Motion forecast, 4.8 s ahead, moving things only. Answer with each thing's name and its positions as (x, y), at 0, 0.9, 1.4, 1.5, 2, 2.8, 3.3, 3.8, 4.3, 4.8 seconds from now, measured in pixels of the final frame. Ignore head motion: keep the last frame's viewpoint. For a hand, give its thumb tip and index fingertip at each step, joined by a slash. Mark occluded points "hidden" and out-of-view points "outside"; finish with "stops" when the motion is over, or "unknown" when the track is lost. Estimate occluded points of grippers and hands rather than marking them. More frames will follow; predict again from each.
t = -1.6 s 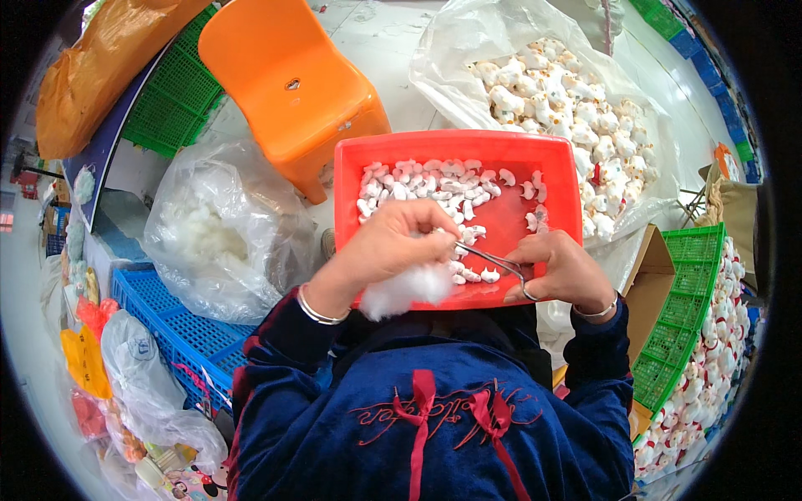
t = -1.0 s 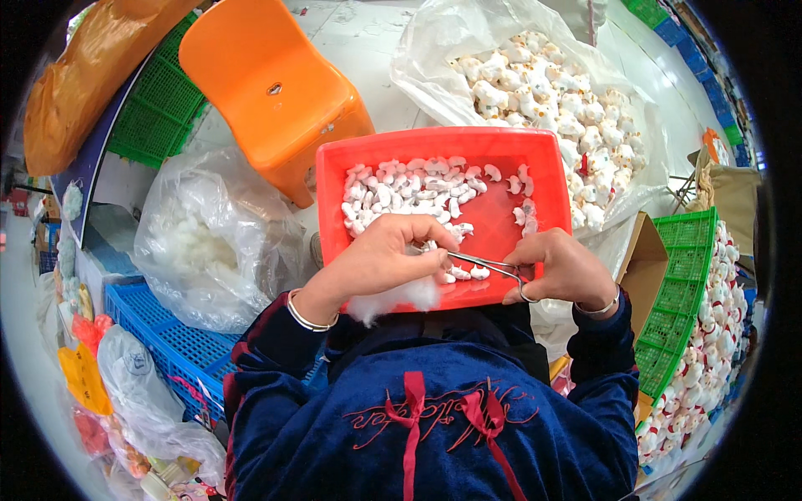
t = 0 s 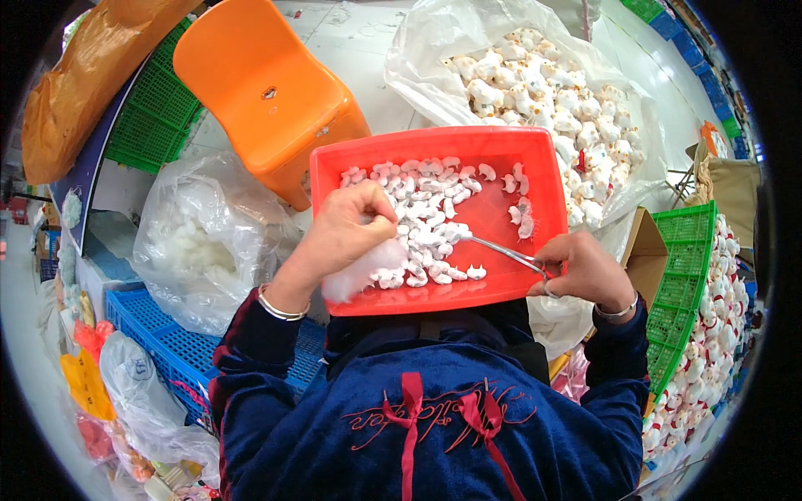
metal forceps: (506, 252) (492, 249) (491, 255) (487, 259) (466, 259) (466, 262) (463, 259) (466, 265) (470, 268) (483, 265)
wad of white stuffing: (362, 271) (385, 288) (398, 279) (399, 279) (400, 283) (400, 285) (387, 291) (381, 297) (393, 299) (397, 297)
small white fabric toy part: (459, 233) (439, 235) (431, 228) (434, 229) (425, 226) (429, 232) (428, 240) (426, 250) (431, 251) (441, 250)
left hand: (391, 231)/(398, 227) (439, 225)/(422, 255) (421, 217)/(424, 218) (422, 218)/(427, 220) (416, 219)/(424, 223) (421, 225)/(429, 229) (421, 239)/(427, 240) (419, 249)/(421, 247) (439, 258)/(437, 257) (445, 261)/(450, 253)
right hand: (536, 296)/(542, 273) (539, 278)/(543, 260) (523, 298)/(530, 262) (506, 311)/(516, 276) (484, 310)/(500, 281) (474, 310)/(486, 280) (481, 315)/(480, 272) (478, 318)/(474, 275) (478, 313)/(491, 287) (497, 303)/(513, 277)

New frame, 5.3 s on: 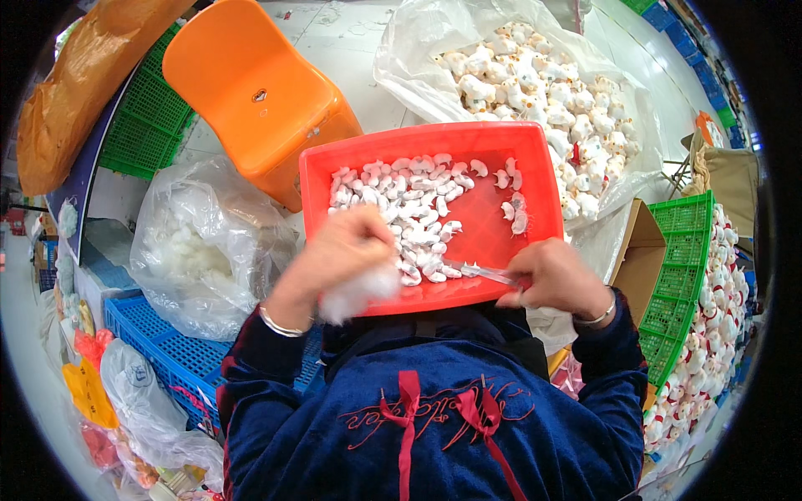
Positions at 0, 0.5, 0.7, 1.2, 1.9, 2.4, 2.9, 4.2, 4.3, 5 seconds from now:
metal forceps: (496, 276) (477, 261) (473, 270) (481, 256) (492, 237) (481, 253) (485, 244) (440, 225) (441, 219) (435, 219)
wad of white stuffing: (360, 292) (391, 298) (377, 303) (379, 288) (358, 290) (395, 292) (384, 285) (364, 275) (366, 261) (381, 249)
small white fabric toy part: (470, 269) (431, 254) (435, 265) (436, 249) (446, 223) (432, 243) (437, 237) (406, 190) (407, 183) (401, 177)
left hand: (387, 247)/(387, 247) (432, 259)/(430, 259) (424, 267)/(426, 265) (429, 248)/(420, 251) (421, 240)/(428, 199) (430, 249)/(437, 247) (425, 239)/(436, 229) (402, 202)/(395, 205) (407, 203)/(404, 204) (398, 183)/(401, 185)
right hand: (505, 300)/(521, 279) (510, 291)/(519, 272) (508, 291)/(518, 274) (513, 286)/(533, 268) (521, 274)/(538, 255) (513, 280)/(532, 267) (527, 270)/(541, 253) (451, 279)/(471, 257) (450, 272)/(469, 252) (436, 271)/(452, 251)

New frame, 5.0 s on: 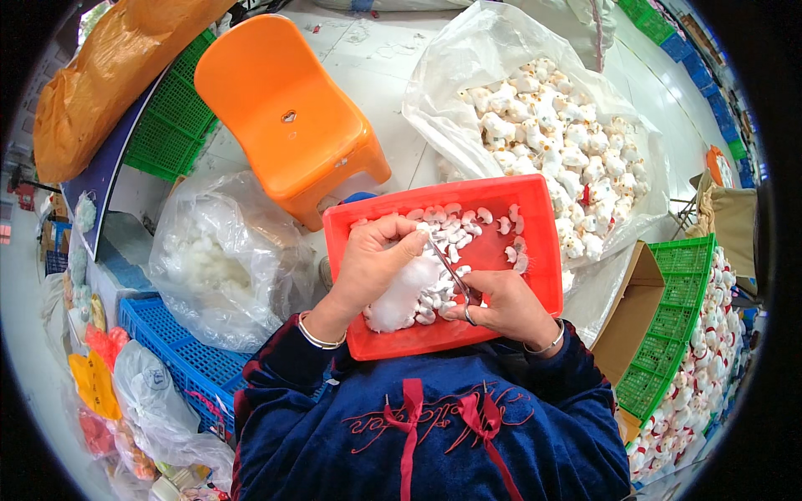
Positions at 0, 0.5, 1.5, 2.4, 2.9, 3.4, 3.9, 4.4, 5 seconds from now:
small white fabric toy part: (424, 229) (416, 233) (414, 226) (411, 235) (408, 237) (406, 235) (410, 235) (413, 241) (420, 233)
left hand: (421, 236)/(424, 237) (413, 232)/(418, 234) (403, 231)/(408, 226) (399, 232)/(405, 233) (405, 238)/(409, 244) (398, 235)/(404, 242) (404, 241)/(410, 235) (413, 247)/(414, 250) (411, 240)/(416, 231)
right hand: (447, 315)/(463, 297) (445, 310)/(455, 287) (434, 319)/(443, 302) (439, 314)/(449, 295) (440, 315)/(450, 293) (438, 315)/(445, 297) (447, 316)/(453, 293) (433, 319)/(442, 303) (436, 314)/(452, 300)

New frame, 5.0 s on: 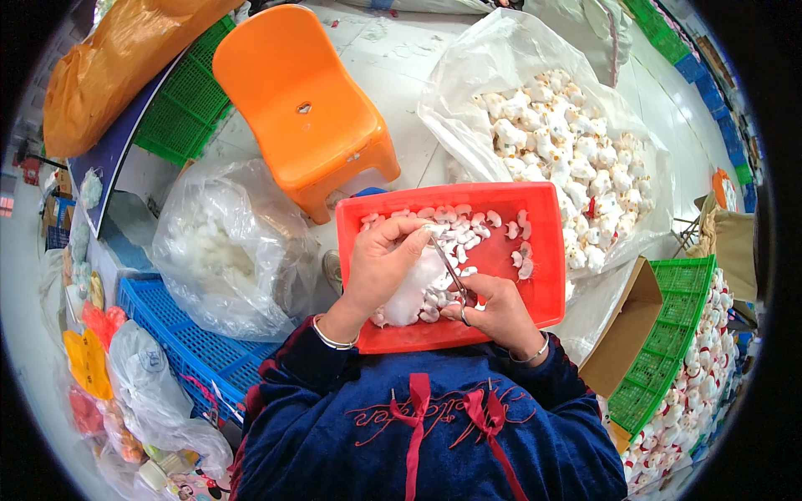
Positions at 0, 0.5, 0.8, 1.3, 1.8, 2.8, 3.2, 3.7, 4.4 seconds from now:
metal forceps: (450, 269) (453, 271) (452, 268) (429, 294) (436, 291) (475, 250) (469, 253) (472, 251) (454, 265)
wad of white stuffing: (411, 289) (418, 299) (410, 292) (399, 269) (389, 263) (401, 288) (400, 292) (405, 293) (421, 294)
small white fabric toy part: (432, 230) (436, 240) (431, 233) (383, 194) (369, 195) (428, 227) (431, 238) (435, 238) (439, 230)
left hand: (424, 237)/(429, 229) (433, 249)/(434, 247) (426, 236)/(428, 235) (373, 198)/(385, 202) (359, 202)/(374, 199) (424, 228)/(429, 222) (430, 243)/(433, 237) (433, 241)/(436, 244) (432, 225)/(443, 225)
right hand: (442, 312)/(458, 299) (443, 316)/(448, 293) (448, 313)/(455, 288) (440, 335)/(442, 301) (450, 328)/(449, 295) (498, 284)/(495, 254) (500, 283)/(491, 252) (509, 282)/(496, 249) (479, 292)/(474, 254)

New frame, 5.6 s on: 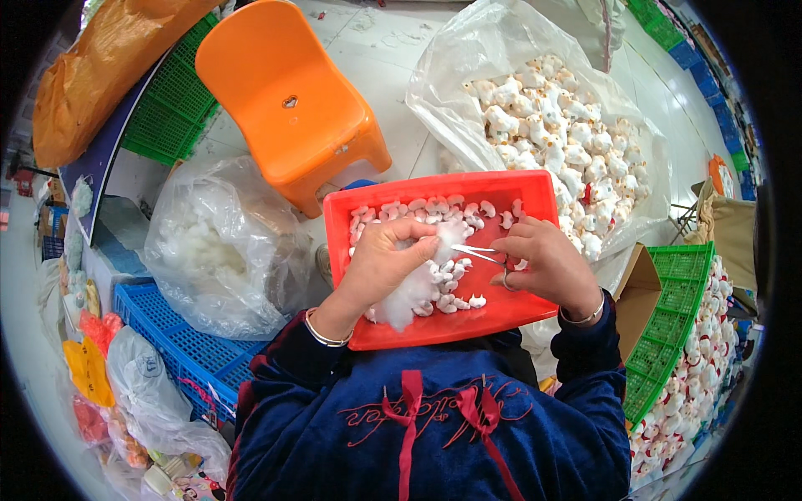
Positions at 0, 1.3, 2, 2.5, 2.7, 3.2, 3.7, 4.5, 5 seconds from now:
metal forceps: (474, 250) (473, 245) (468, 249) (465, 248) (465, 254) (471, 259) (474, 245) (466, 247) (482, 236)
wad of white stuffing: (406, 296) (392, 294) (394, 292) (393, 294) (383, 294) (393, 300) (393, 297) (393, 296) (383, 290)
small white fabric toy part: (436, 239) (424, 234) (419, 229) (429, 237) (430, 242) (430, 251) (427, 234) (424, 232) (398, 221)
left hand: (436, 245)/(438, 240) (419, 238)/(428, 228) (416, 232)/(421, 227) (424, 240)/(433, 231) (421, 251)/(431, 237) (432, 254)/(433, 251) (422, 233)/(427, 233) (417, 232)/(424, 228) (392, 220)/(400, 217)
right hand: (501, 280)/(495, 252) (508, 280)/(500, 250) (506, 279)/(498, 236) (496, 283)/(489, 254) (500, 290)/(496, 260) (507, 294)/(501, 255) (513, 277)/(505, 248) (500, 286)/(494, 256) (499, 293)/(499, 256)

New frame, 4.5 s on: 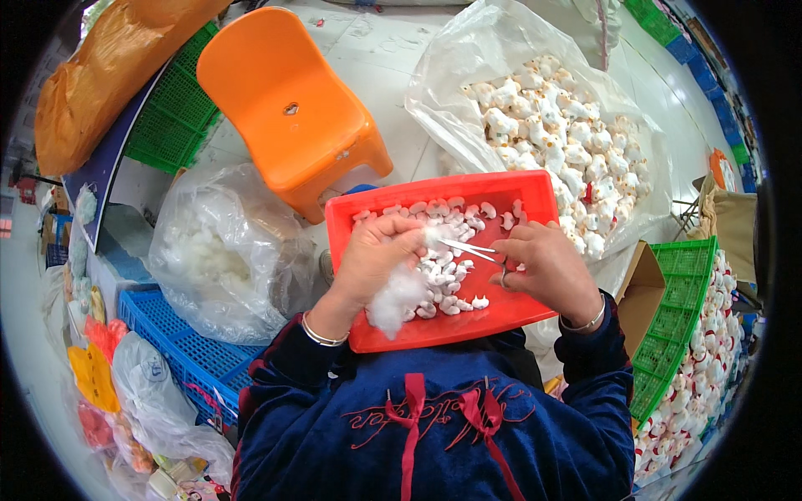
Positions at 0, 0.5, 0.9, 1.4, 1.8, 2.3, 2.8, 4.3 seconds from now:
metal forceps: (467, 248) (483, 237) (460, 245) (467, 244) (457, 240) (456, 246) stops
small white fabric toy part: (425, 234) (399, 224) (415, 226) (410, 229) (408, 235) (415, 239) stops
left hand: (418, 235)/(425, 230) (393, 223)/(401, 220) (408, 228)/(418, 221) (412, 234)/(416, 229) (415, 241)/(418, 228) (414, 238)/(421, 234) stops
right hand: (502, 286)/(495, 256) (501, 293)/(500, 256) (493, 285)/(485, 245) (505, 282)/(498, 240) (502, 278)/(493, 248) (496, 277)/(487, 243) (497, 275)/(483, 244) (493, 283)/(487, 255)

